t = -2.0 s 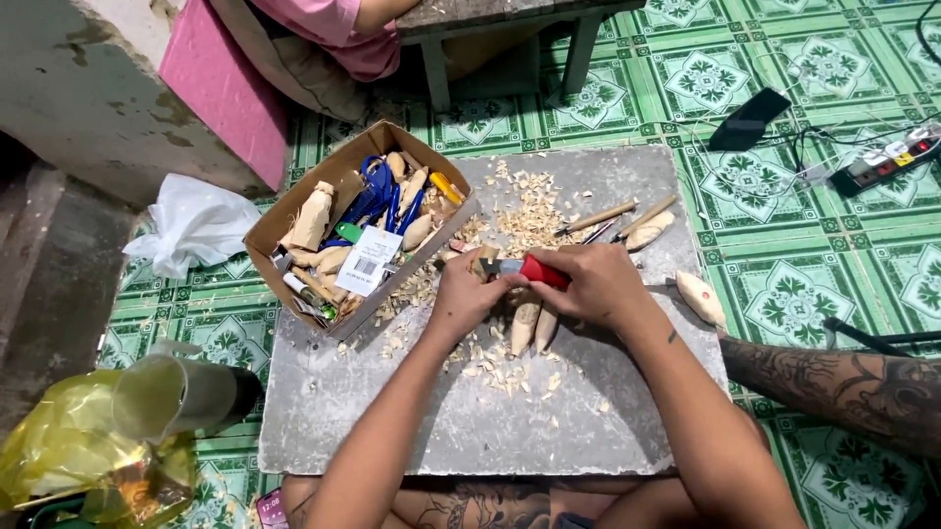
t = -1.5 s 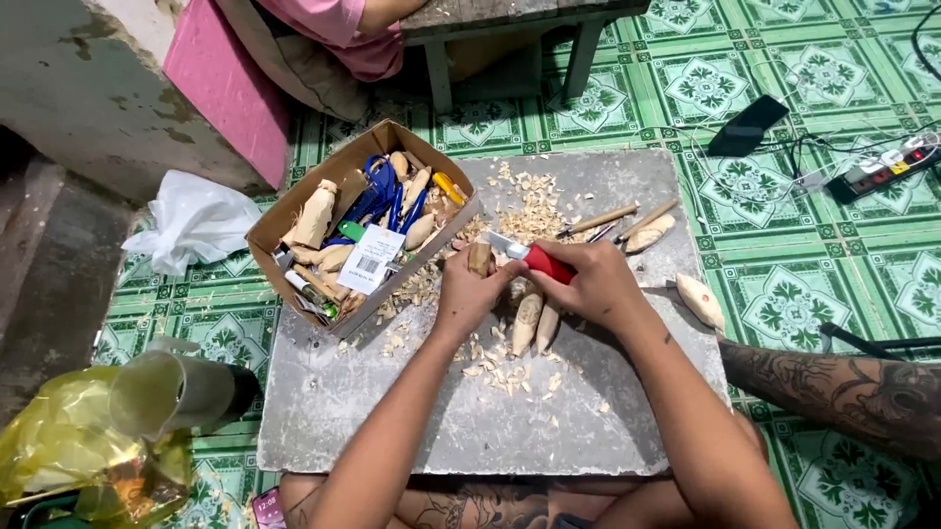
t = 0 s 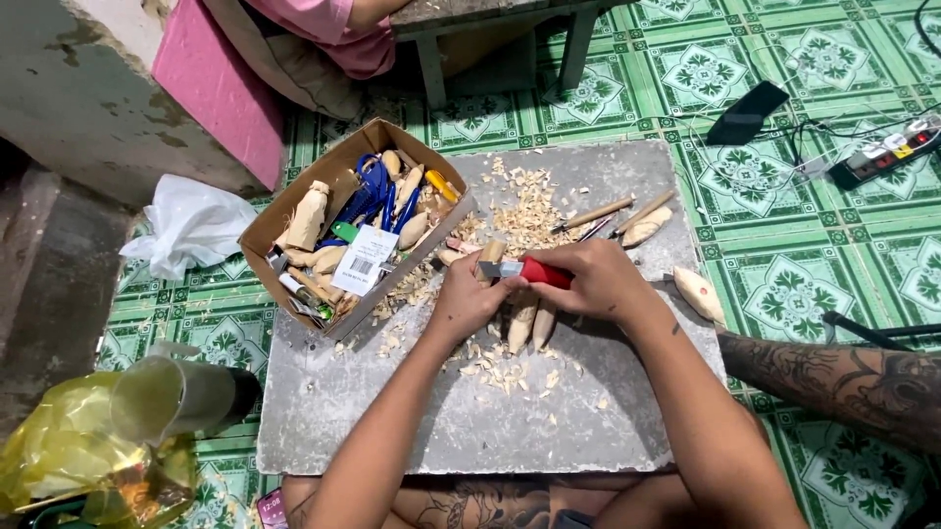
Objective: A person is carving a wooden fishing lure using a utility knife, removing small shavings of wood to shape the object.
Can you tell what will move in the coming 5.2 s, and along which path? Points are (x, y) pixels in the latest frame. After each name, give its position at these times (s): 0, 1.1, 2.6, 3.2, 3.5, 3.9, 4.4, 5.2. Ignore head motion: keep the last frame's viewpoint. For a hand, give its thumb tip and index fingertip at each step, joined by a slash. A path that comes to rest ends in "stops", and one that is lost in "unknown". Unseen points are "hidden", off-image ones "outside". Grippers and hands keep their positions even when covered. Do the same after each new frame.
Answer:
red-handled utility knife: (534, 272) (534, 255) (532, 253) (527, 271) (529, 275) (529, 274) (530, 253) (528, 278)
partly carved wooden lure blank: (490, 260) (475, 253) (476, 261) (482, 261) (487, 261) (485, 265) (467, 261) (487, 267)
left hand: (531, 280)/(506, 285) (498, 253)/(490, 253) (518, 262)/(487, 284) (527, 283)/(502, 274) (532, 282)/(507, 277) (527, 288)/(501, 287) (514, 259)/(481, 279) (530, 284)/(506, 287)
right hand: (532, 287)/(523, 259) (524, 273)/(525, 246) (524, 269)/(527, 240) (525, 288)/(520, 259) (525, 292)/(519, 264) (526, 288)/(519, 261) (524, 274)/(526, 244) (523, 293)/(514, 267)

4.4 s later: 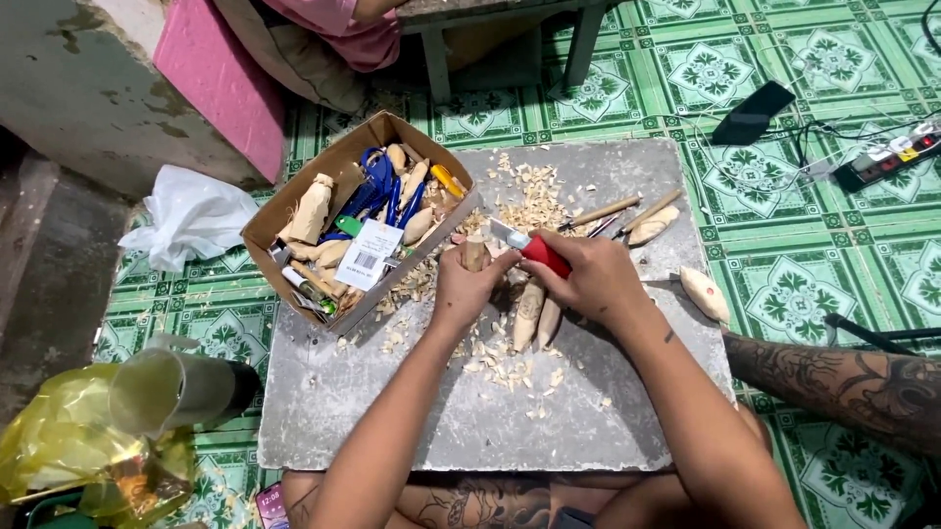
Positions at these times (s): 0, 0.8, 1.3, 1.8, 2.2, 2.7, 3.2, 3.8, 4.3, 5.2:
red-handled utility knife: (537, 250) (535, 275) (531, 260) (535, 252) (537, 251) (537, 252) (531, 274) (537, 272) (538, 261) (535, 276)
partly carved wooden lure blank: (473, 257) (494, 263) (478, 258) (468, 253) (479, 245) (484, 248) (497, 257) (494, 258) (481, 259) (489, 262)
left hand: (520, 256)/(487, 276) (537, 281)/(513, 284) (532, 266)/(495, 279) (515, 248)/(484, 272) (494, 239)/(495, 246) (474, 231)/(498, 247) (532, 275)/(516, 268) (535, 283)/(509, 281) (534, 263)/(500, 275) (535, 284)/(505, 283)
right hand: (530, 271)/(533, 241) (530, 290)/(521, 264) (530, 277)/(528, 249) (530, 268)/(531, 238) (530, 268)/(530, 238) (530, 268)/(531, 241) (530, 291)/(523, 264) (531, 291)/(525, 262) (535, 278)/(533, 247) (527, 291)/(522, 262)

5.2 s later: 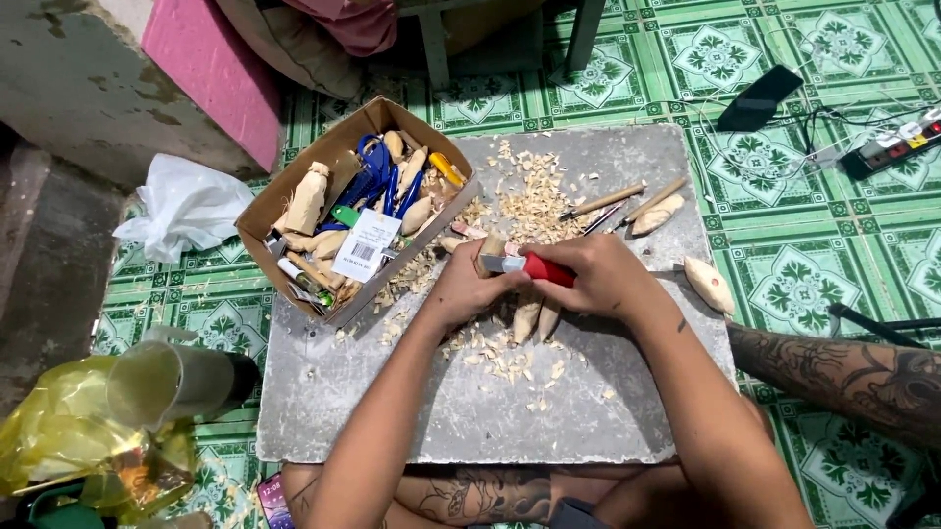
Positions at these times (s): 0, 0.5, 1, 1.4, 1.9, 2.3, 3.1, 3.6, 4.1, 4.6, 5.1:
red-handled utility knife: (537, 267) (537, 245) (546, 236) (540, 247) (536, 270) (541, 267) (538, 264) (545, 261) (538, 269) (543, 262) (542, 258)
left hand: (537, 276)/(505, 275) (522, 252)/(487, 266) (504, 242)/(497, 248) (529, 256)/(513, 254) (537, 281)/(519, 267) (537, 288)/(515, 278) (538, 270)/(513, 264) (545, 265)/(517, 273) (539, 278)/(511, 273) (544, 271)/(511, 271) (543, 267)/(507, 272)
right hand: (528, 283)/(523, 253) (533, 268)/(531, 236) (537, 257)/(538, 229) (531, 263)/(532, 235) (531, 287)/(525, 258) (536, 283)/(529, 257) (533, 281)/(528, 255) (545, 275)/(539, 247) (533, 284)/(527, 259) (539, 278)/(534, 250) (539, 277)/(534, 248)

